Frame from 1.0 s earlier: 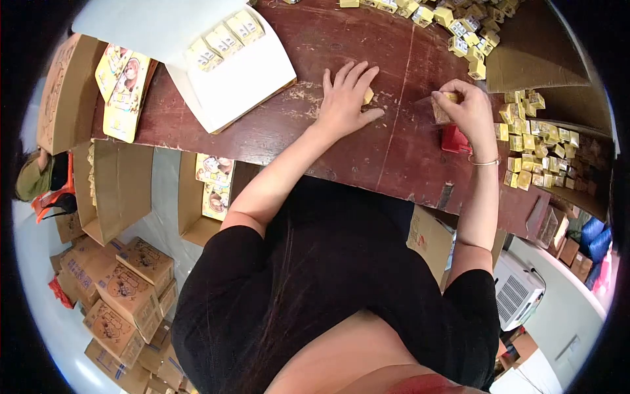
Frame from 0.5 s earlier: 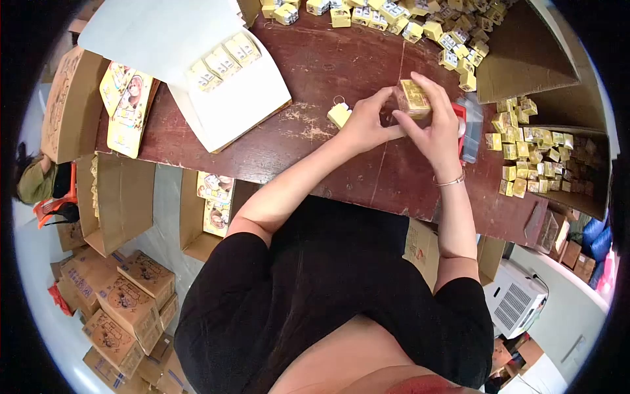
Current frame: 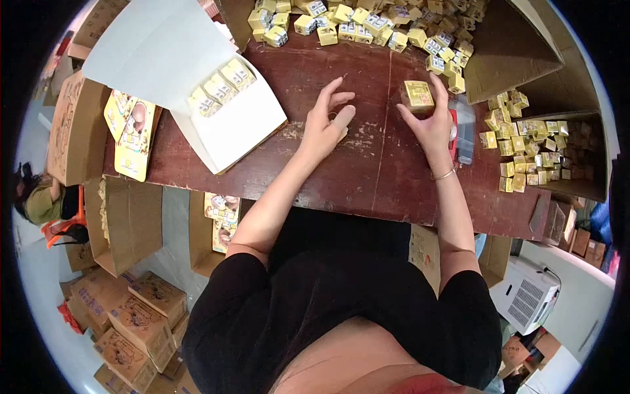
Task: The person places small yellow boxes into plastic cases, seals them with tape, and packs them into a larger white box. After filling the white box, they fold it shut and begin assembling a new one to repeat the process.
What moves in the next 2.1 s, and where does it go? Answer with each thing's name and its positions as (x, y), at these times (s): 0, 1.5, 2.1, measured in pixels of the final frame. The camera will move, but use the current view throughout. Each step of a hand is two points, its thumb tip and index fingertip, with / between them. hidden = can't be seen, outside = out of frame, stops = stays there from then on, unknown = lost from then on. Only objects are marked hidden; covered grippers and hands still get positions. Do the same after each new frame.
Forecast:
small yellow box in clear plastic case: (418, 96) (393, 134) (392, 137)
left hand: (353, 113)/(340, 81) (395, 156)/(398, 119) (390, 159)/(392, 130)
right hand: (409, 104)/(447, 78) (393, 151)/(398, 110) (405, 148)/(407, 113)

